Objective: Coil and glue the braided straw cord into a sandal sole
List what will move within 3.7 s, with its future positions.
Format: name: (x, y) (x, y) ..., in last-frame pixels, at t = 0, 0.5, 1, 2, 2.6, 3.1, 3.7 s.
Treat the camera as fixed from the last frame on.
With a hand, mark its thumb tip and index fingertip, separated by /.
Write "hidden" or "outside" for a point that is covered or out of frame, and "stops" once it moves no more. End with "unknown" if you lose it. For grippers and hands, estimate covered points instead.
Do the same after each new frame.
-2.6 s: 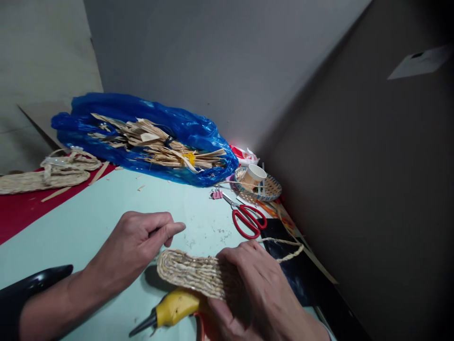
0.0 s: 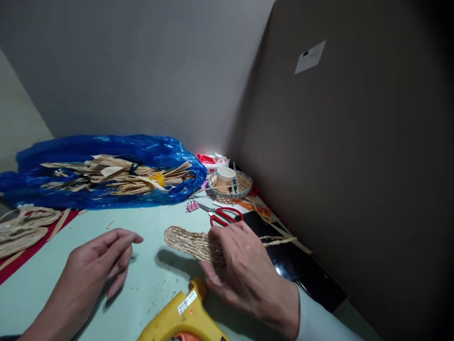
coiled straw sandal sole with loose cord end: (199, 245) (195, 250) (180, 270) (184, 285) (181, 270) (181, 272) (180, 275)
right hand: (206, 261)/(210, 249) (202, 268)/(209, 254) (192, 289)/(198, 270) (188, 304)/(198, 285) (192, 290)/(198, 269) (193, 288)/(198, 272) (191, 293)/(197, 276)

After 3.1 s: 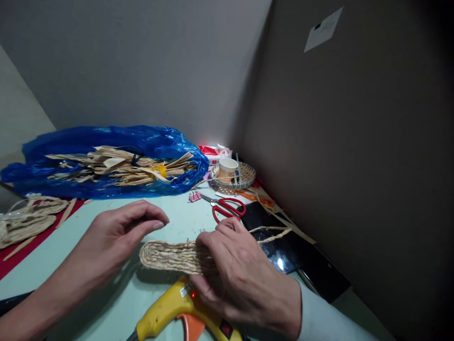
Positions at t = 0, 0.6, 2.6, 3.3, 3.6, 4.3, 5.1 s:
coiled straw sandal sole with loose cord end: (182, 258) (181, 260) (199, 232) (197, 234) (197, 234) (191, 242) (189, 257)
left hand: (168, 214)/(167, 226) (186, 237)/(192, 244) (132, 233)/(134, 240) unknown
right hand: (194, 273)/(199, 258) (192, 277)/(199, 262) (207, 247)/(211, 232) (207, 250)/(211, 238) (206, 249)/(210, 234) (202, 258)/(204, 243) (186, 293)/(195, 239)

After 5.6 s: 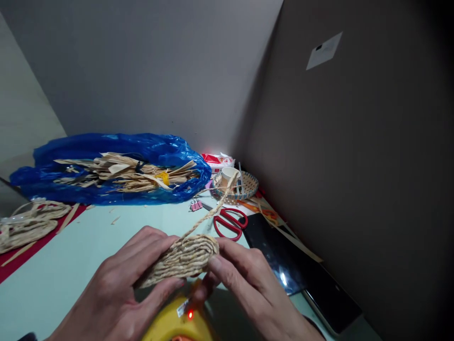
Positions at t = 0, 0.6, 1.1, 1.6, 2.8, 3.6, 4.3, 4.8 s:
coiled straw sandal sole with loose cord end: (179, 260) (184, 260) (179, 263) (177, 270) (165, 299) (168, 305) (167, 314) (171, 304)
left hand: (177, 269)/(184, 251) (180, 275)/(191, 241) (163, 245)/(172, 225) (147, 216)/(144, 232) (178, 257)/(173, 268) (178, 269)/(174, 286) (176, 275)/(166, 296) (180, 260)/(180, 282)
right hand: (207, 252)/(196, 269) (204, 254)/(201, 278) (204, 247)/(204, 281) (205, 245)/(214, 277) (193, 267)/(203, 295) (195, 276)/(201, 308) (196, 279)/(200, 317) (198, 267)/(204, 302)

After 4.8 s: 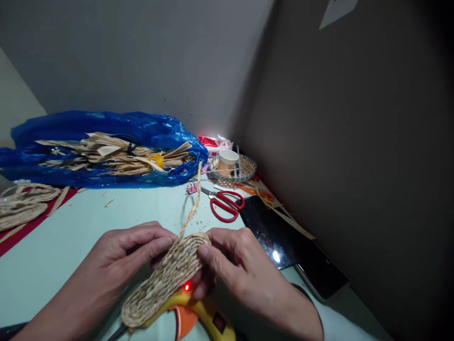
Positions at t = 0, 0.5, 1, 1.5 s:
coiled straw sandal sole with loose cord end: (167, 278) (176, 267) (170, 251) (173, 234)
left hand: (176, 239)/(177, 259) (175, 254)/(190, 251) (167, 224)/(177, 213) (166, 231)/(174, 219)
right hand: (195, 245)/(200, 275) (193, 243)/(203, 273) (196, 228)/(202, 254) (194, 229)/(187, 241)

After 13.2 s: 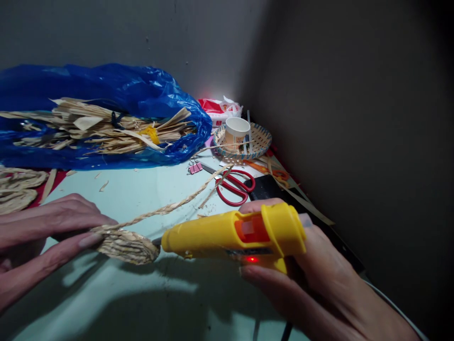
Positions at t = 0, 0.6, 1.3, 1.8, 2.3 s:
coiled straw sandal sole with loose cord end: hidden hidden (104, 206) (156, 222) (183, 238)
yellow hot glue gun: (236, 237) (234, 238) (196, 237) (192, 251) (192, 251)
right hand: (239, 266)/(225, 232) (240, 261)/(235, 249) (194, 257)/(201, 252) (191, 238)/(181, 223) (211, 233)/(203, 241)

